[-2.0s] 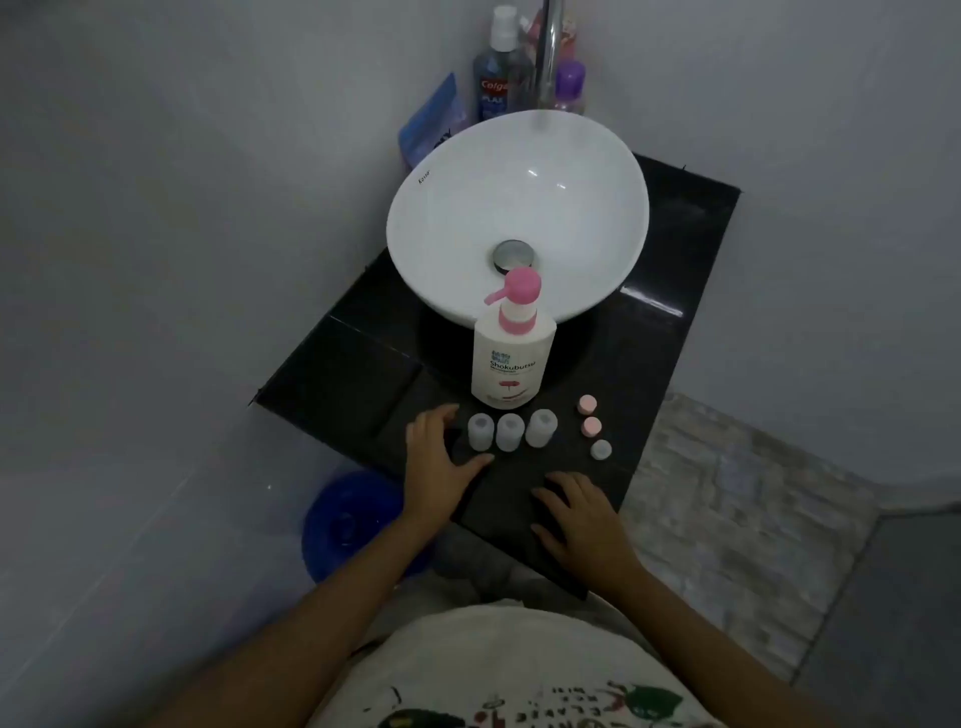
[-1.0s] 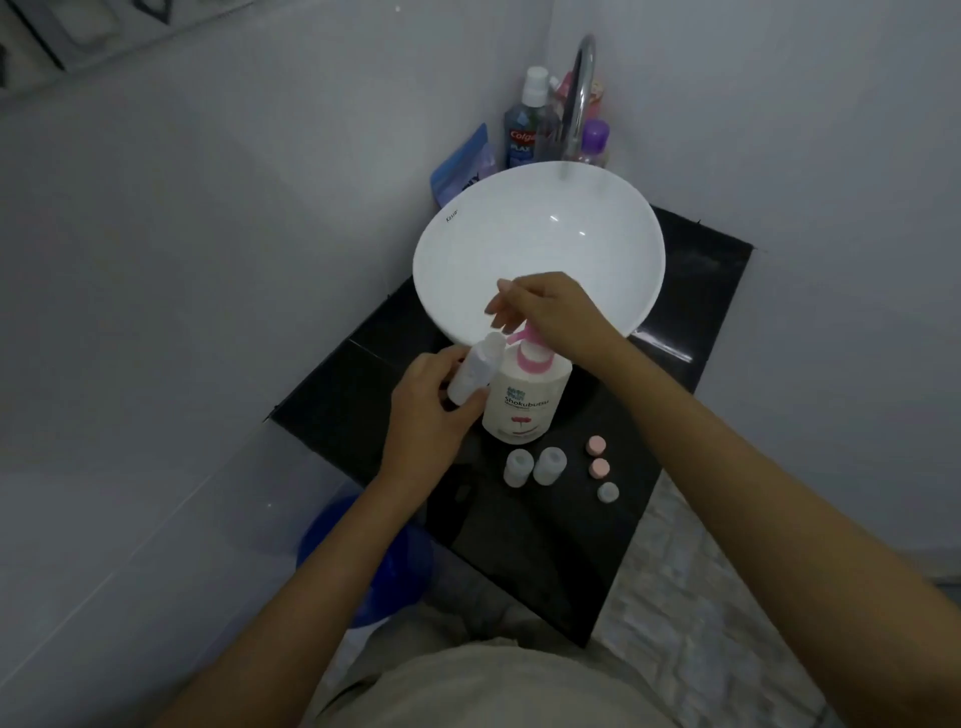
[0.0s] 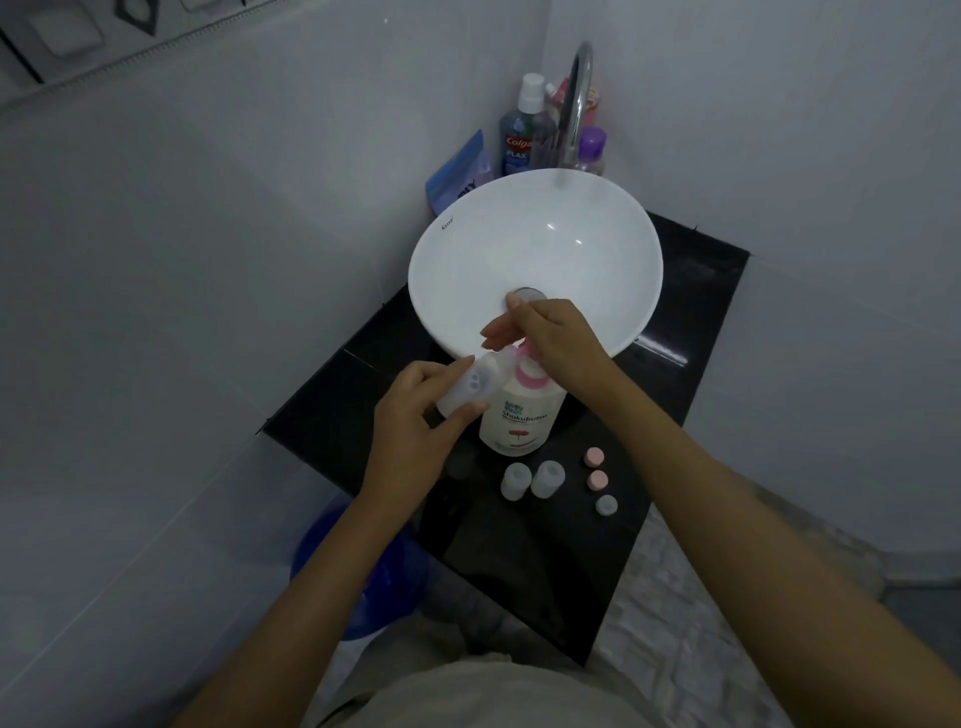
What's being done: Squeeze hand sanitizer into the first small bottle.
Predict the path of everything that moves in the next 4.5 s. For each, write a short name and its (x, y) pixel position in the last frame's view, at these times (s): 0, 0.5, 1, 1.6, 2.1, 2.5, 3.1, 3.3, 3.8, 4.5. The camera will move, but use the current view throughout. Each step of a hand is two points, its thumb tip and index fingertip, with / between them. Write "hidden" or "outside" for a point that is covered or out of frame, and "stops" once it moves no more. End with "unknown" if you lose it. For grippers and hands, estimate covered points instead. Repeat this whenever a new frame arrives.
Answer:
left hand: (481, 402)/(469, 351) (483, 401)/(477, 359) (471, 390)/(470, 347) (471, 396)/(472, 354) (468, 394)/(469, 351) stops

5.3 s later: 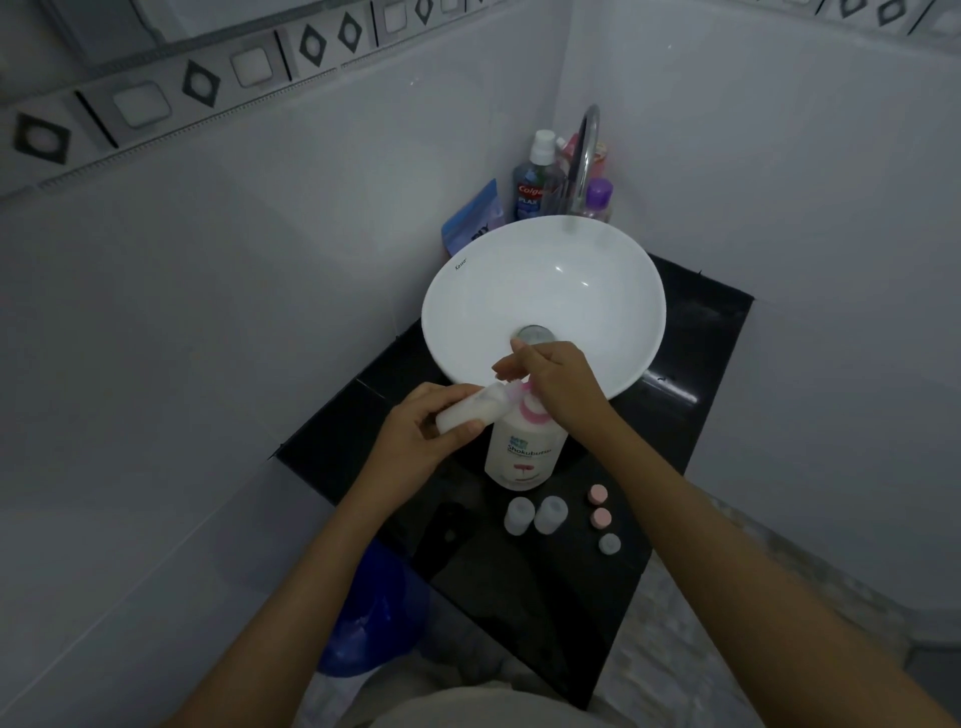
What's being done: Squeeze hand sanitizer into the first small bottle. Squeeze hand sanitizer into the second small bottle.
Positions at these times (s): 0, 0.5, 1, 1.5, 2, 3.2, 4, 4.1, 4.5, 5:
small translucent plastic bottle: (476, 408) (476, 408) (473, 454) (472, 513) (477, 507) stops
small translucent plastic bottle: (520, 515) (520, 515) (520, 515) (520, 515) (520, 515) (475, 422) (472, 410) stops
left hand: (478, 422)/(480, 383) (480, 421)/(481, 384) (482, 475)/(478, 440) (478, 529)/(482, 502) (482, 523)/(486, 495) (496, 430)/(480, 399) (495, 419)/(484, 384) (497, 421)/(485, 384) (500, 420)/(490, 386) (499, 414)/(493, 382)

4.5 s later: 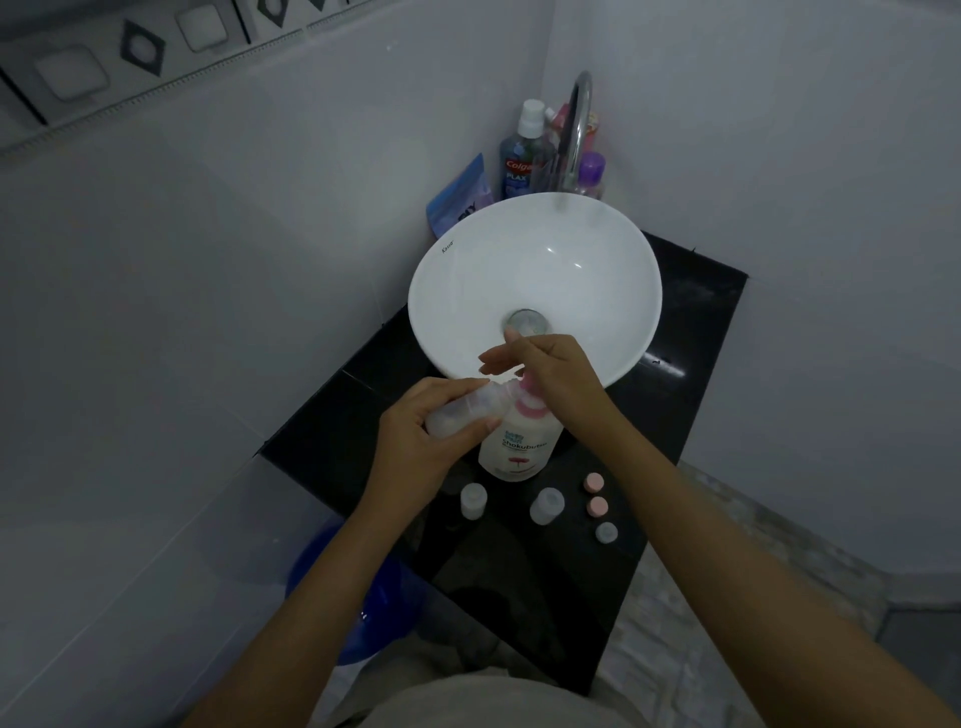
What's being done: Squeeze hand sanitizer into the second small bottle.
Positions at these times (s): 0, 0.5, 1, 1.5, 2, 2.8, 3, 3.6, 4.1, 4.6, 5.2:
small translucent plastic bottle: (468, 408) (469, 404) (470, 402) (469, 400) (469, 399) (470, 409) (468, 402) (470, 406) (468, 411) (476, 405) (470, 428)
left hand: (495, 418)/(483, 382) (494, 411)/(486, 377) (494, 411)/(487, 374) (491, 407)/(484, 371) (492, 410)/(484, 375) (493, 418)/(486, 382) (493, 411)/(485, 375) (492, 417)/(485, 377) (488, 421)/(483, 381) (497, 413)/(491, 368) (484, 442)/(474, 407)

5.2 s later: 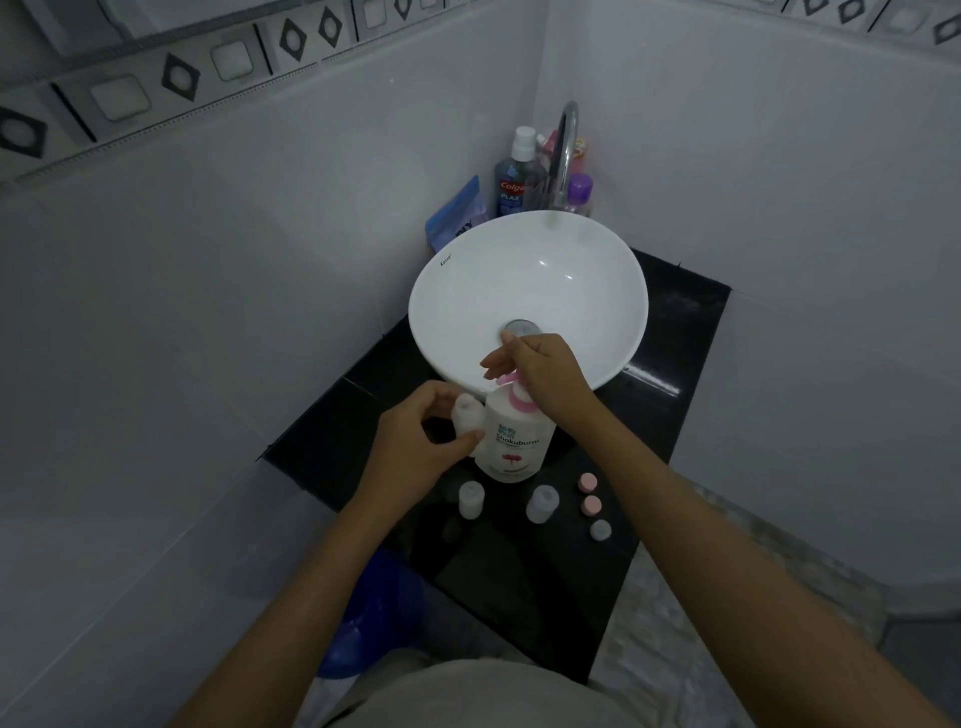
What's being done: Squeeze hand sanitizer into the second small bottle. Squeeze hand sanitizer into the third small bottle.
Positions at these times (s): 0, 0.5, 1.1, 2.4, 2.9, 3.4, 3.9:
small translucent plastic bottle: (468, 419) (503, 484) (506, 499) hidden (505, 495) stops
small translucent plastic bottle: (542, 503) (542, 503) (542, 503) (518, 474) (470, 411) (469, 398) (469, 406)
left hand: (481, 433)/(472, 401) (516, 496)/(512, 465) (518, 507)/(512, 473) (525, 484)/(515, 453) (485, 421)/(477, 383) (490, 404)/(479, 366) (487, 414)/(482, 379)

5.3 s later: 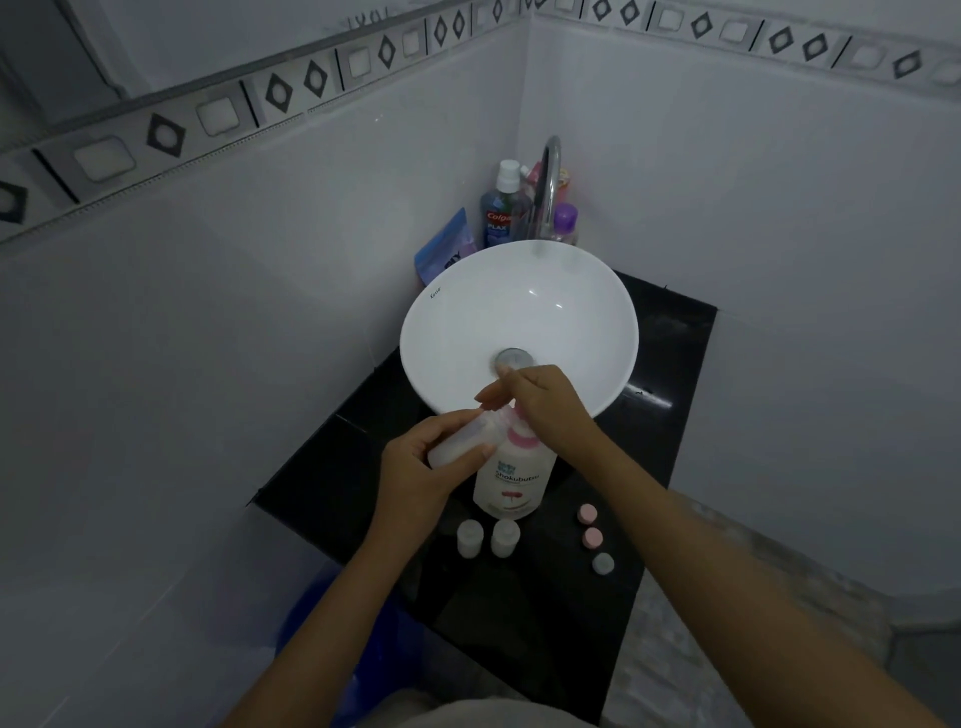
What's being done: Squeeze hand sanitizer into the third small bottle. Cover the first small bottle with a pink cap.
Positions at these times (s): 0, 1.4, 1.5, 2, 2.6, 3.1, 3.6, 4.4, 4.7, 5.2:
small translucent plastic bottle: (467, 440) (467, 446) (468, 440) (467, 442) (466, 445) (461, 443) (444, 447) (459, 546) (462, 553) (472, 553)
small pink cap: (587, 513) (587, 513) (587, 513) (587, 513) (587, 513) (587, 513) (587, 513) (588, 515) (577, 521) (552, 534)
left hand: (488, 447)/(481, 411) (486, 455)/(481, 420) (488, 449)/(483, 413) (488, 451)/(484, 417) (486, 454)/(482, 418) (479, 451)/(476, 417) (458, 454)/(453, 419) (473, 555)/(468, 522) (476, 561)/(473, 532) (483, 562)/(481, 535)
right hand: (499, 363)/(478, 394) (498, 373)/(477, 404) (496, 362)/(477, 392) (500, 372)/(477, 404) (503, 375)/(480, 408) (500, 362)/(480, 390) (488, 361)/(484, 381) (575, 508)/(598, 513) (584, 508)/(595, 511) (558, 536)/(553, 522)

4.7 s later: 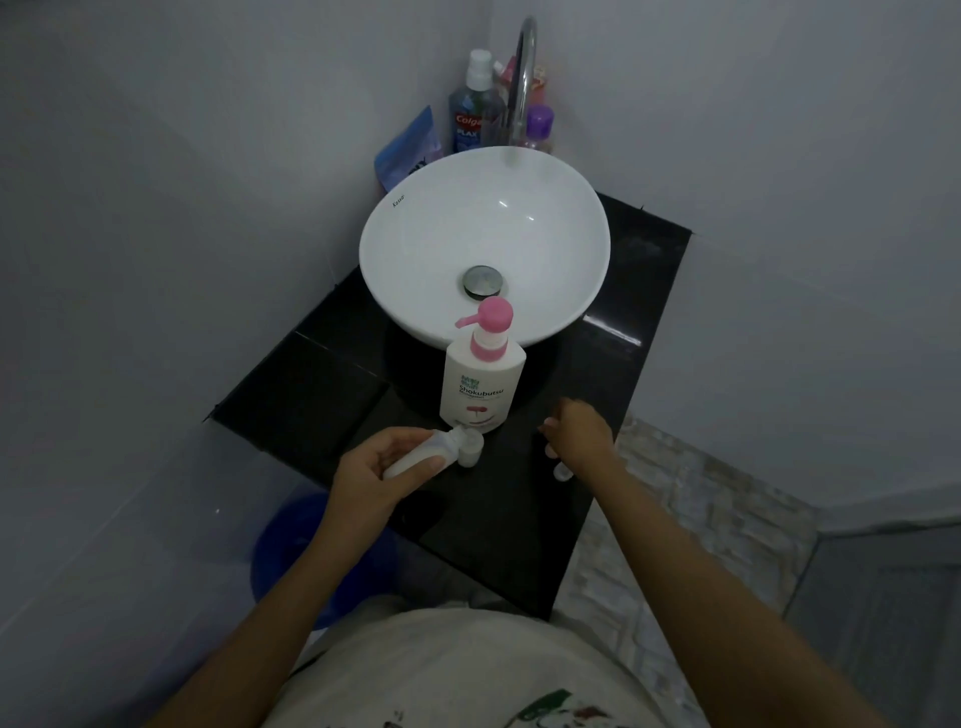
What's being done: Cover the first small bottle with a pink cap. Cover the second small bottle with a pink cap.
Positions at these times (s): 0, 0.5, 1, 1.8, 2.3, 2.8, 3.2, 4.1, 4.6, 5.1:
small translucent plastic bottle: (423, 455) (432, 454) (439, 462) (446, 456) (449, 456) (442, 461) (440, 480) (506, 457) (502, 450) (503, 449)
small pink cap: (539, 429) (512, 436) (491, 449) (500, 446) (501, 447) (495, 454) (491, 471) (520, 442) (508, 438) (509, 438)
left hand: (437, 462)/(435, 436) (443, 462)/(442, 437) (456, 467)/(457, 439) (465, 463)/(468, 435) (468, 460)/(472, 432) (462, 466)/(468, 437) (460, 485)/(466, 459) (472, 457)/(459, 426) (478, 465)/(461, 431) (473, 447)/(454, 424)
right hand: (548, 421)/(559, 424) (519, 437)/(515, 424) (503, 458)/(493, 432) (505, 445)/(499, 438) (505, 426)/(504, 445) (496, 452)/(491, 443) (496, 472)/(487, 463) (516, 444)/(517, 428) (502, 451)/(513, 410) (547, 437)/(563, 429)

